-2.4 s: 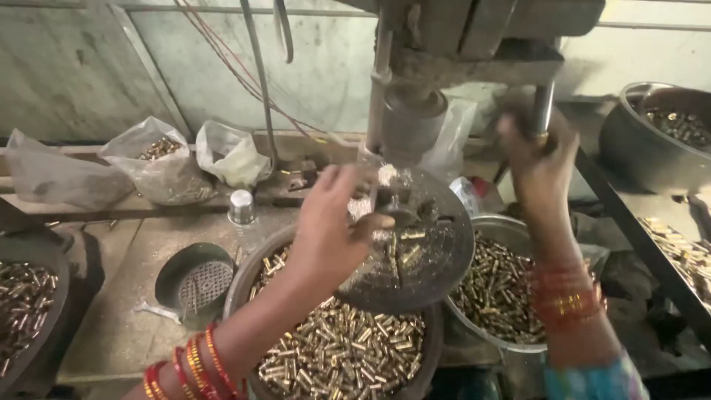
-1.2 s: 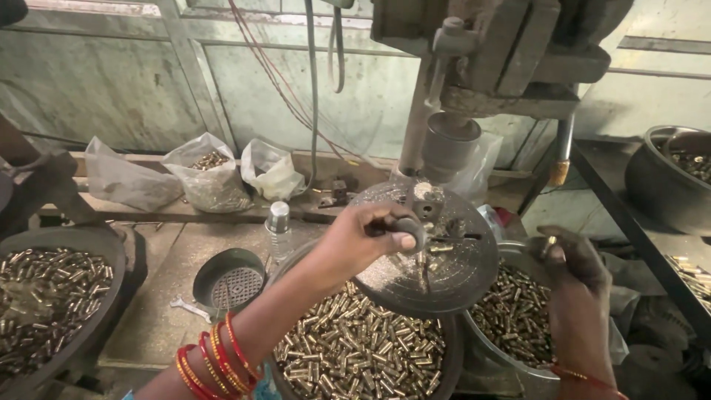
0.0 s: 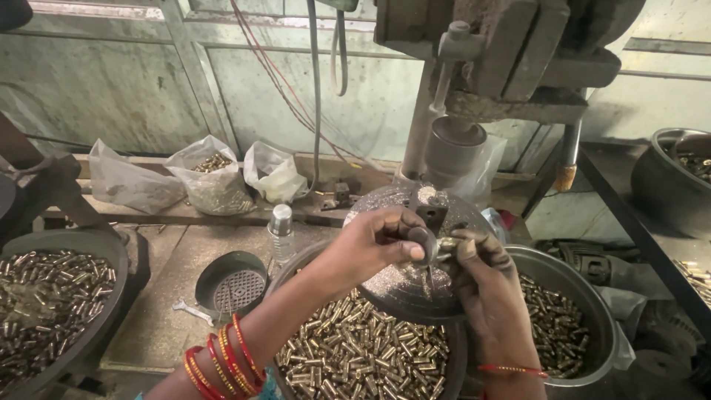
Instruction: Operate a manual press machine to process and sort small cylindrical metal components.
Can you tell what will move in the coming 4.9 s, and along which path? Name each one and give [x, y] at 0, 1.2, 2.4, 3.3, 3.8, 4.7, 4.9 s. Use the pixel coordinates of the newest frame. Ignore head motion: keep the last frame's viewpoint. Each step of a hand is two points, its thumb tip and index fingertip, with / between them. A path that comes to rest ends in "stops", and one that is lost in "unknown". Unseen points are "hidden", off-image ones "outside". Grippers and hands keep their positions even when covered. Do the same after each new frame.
round dark metal jig with pins: [420, 244] [431, 232] [433, 237] [422, 247] [424, 235] [431, 230] [429, 223]
left hand: [422, 255]/[426, 240] [421, 237]/[407, 172] [438, 245]/[441, 223] [421, 252]/[437, 235] [419, 243]/[428, 221] [412, 237]/[412, 180] [419, 225]/[407, 185]
right hand: [467, 242]/[461, 236] [528, 124]/[543, 107] [494, 291]/[493, 281] [463, 254]/[464, 240] [468, 250]/[463, 230] [528, 112]/[535, 102] [520, 96]/[530, 87]

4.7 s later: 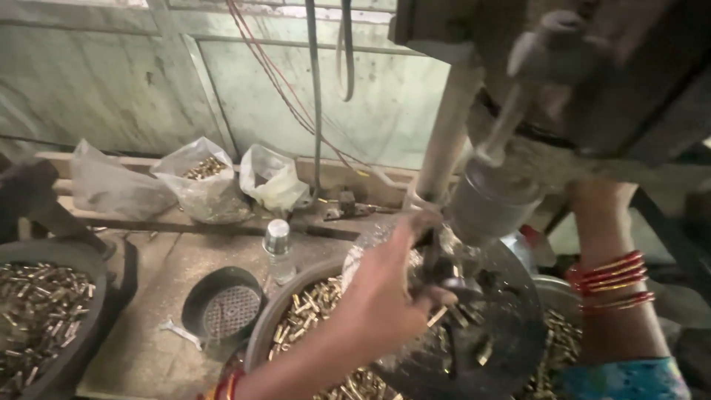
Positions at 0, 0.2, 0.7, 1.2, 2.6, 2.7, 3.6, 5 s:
round dark metal jig with pins: [458, 289] [455, 280] [461, 288] [446, 310] [455, 311] [452, 310] [458, 291] [456, 296]
left hand: [433, 298]/[434, 220] [442, 282]/[428, 225] [461, 296]/[470, 271] [460, 332]/[462, 313] [446, 304]/[450, 307] [445, 309]/[451, 310] [438, 292]/[434, 208] [463, 306]/[471, 280]
right hand: [575, 130]/[585, 117] [562, 108]/[576, 97] [512, 310]/[512, 301] [505, 307]/[499, 307] [500, 309]/[500, 291] [500, 310]/[497, 291] [525, 315]/[531, 291] [498, 318]/[496, 313]

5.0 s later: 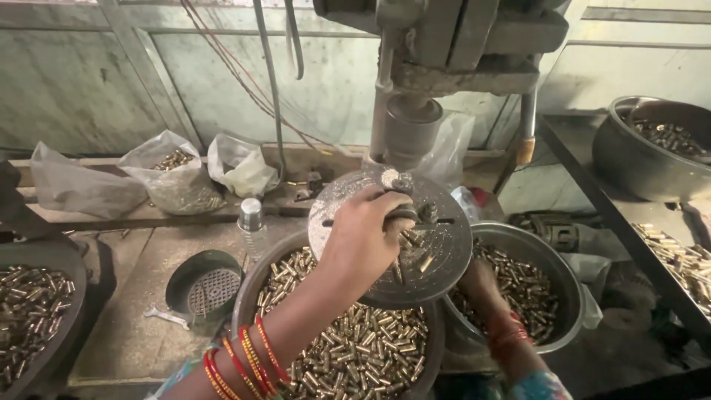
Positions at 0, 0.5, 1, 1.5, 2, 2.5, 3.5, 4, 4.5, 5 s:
round dark metal jig with pins: [401, 216] [373, 230] [388, 229] [388, 224] [400, 211] [399, 214] [401, 213] [407, 211] [400, 224] [366, 219]
small brass cylinders: hidden hidden [425, 231] [408, 208] hidden hidden hidden hidden hidden hidden
left hand: [407, 222]/[411, 201] [376, 243]/[385, 226] [387, 235]/[404, 214] [384, 232]/[389, 214] [391, 213]/[379, 178] [395, 217]/[375, 182] [403, 219]/[385, 168] [406, 219]/[412, 200] [416, 236]/[417, 225] [370, 230]/[377, 207]
right hand: [456, 263]/[455, 260] [468, 263]/[465, 254] [436, 238]/[437, 223] [424, 223]/[423, 201] [432, 224]/[425, 208] [440, 231]/[431, 211] [483, 96]/[485, 82] [483, 273]/[476, 264] [456, 276]/[450, 263] [502, 235]/[493, 217]

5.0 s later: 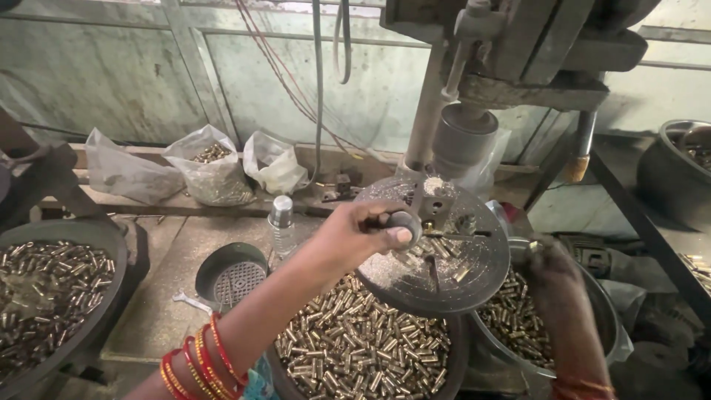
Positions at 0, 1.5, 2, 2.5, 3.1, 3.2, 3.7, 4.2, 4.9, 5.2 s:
round dark metal jig with pins: [403, 228] [435, 224] [439, 232] [439, 232] [445, 227] [442, 227] [410, 232] [427, 239] [439, 225] [440, 229]
small brass cylinders: hidden hidden hidden hidden hidden hidden [554, 239] [452, 242] hidden hidden
left hand: [408, 239]/[415, 217] [434, 223]/[414, 172] [439, 233]/[421, 177] [429, 231]/[421, 183] [450, 239]/[452, 214] [449, 238]/[451, 216] [415, 242]/[426, 224] [425, 241]/[443, 230] [424, 225]/[403, 162] [421, 233]/[420, 175]
right hand: [533, 255]/[525, 236] [496, 240]/[502, 223] [542, 122]/[554, 119] [548, 159]/[555, 149] [491, 263]/[485, 262] [493, 263]/[488, 261] [556, 248]/[558, 238] [461, 244]/[456, 227] [507, 223]/[531, 202] [555, 131]/[575, 118]

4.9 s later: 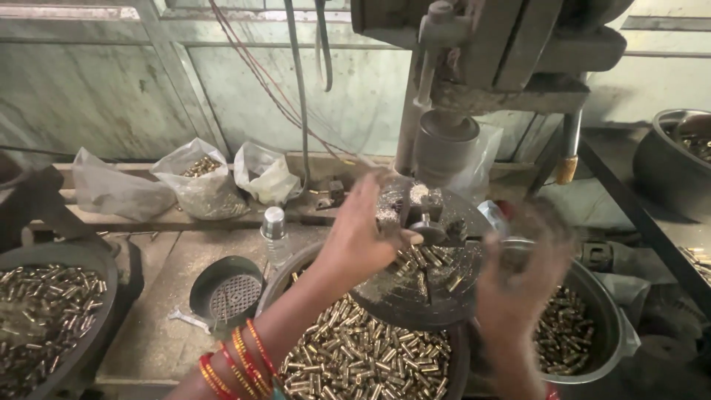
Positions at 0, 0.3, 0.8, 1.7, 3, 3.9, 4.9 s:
round dark metal jig with pins: [427, 233] [428, 237] [428, 236] [427, 238] [429, 255] [426, 232] [424, 231]
left hand: [411, 234]/[387, 171] [409, 243]/[405, 182] [423, 239]/[401, 184] [436, 247]/[442, 230] [423, 250]/[444, 244] [417, 238]/[402, 173] [413, 239]/[428, 220]
right hand: [495, 229]/[518, 207] [543, 128]/[563, 115] [529, 104]/[534, 96] [486, 273]/[485, 268] [464, 258]/[463, 249] [535, 130]/[602, 94] [485, 260]/[482, 252]

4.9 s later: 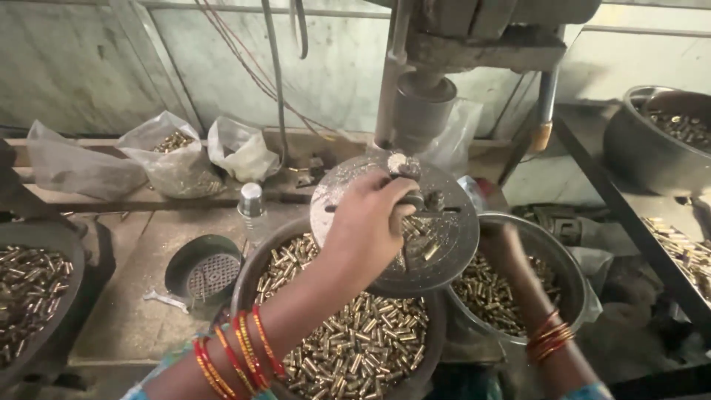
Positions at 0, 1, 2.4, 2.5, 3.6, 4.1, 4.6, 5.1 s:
round dark metal jig with pins: [410, 200] [396, 219] [409, 198] [408, 199] [412, 197] [411, 198] [367, 225] [400, 222]
small brass cylinders: hidden hidden hidden hidden hidden hidden [498, 252] [496, 216]
left hand: [399, 208]/[414, 189] [397, 228]/[411, 208] [398, 201]/[379, 138] [400, 202]/[380, 138] [409, 207]/[418, 185] [414, 205]/[423, 188] [372, 231]/[377, 212] [401, 228]/[414, 214]
right hand: [467, 233]/[464, 226] [477, 228]/[476, 218] [493, 154]/[539, 126] [498, 104]/[571, 62] [462, 249]/[463, 247] [455, 247]/[451, 245] [506, 254]/[499, 241] [509, 230]/[509, 212]

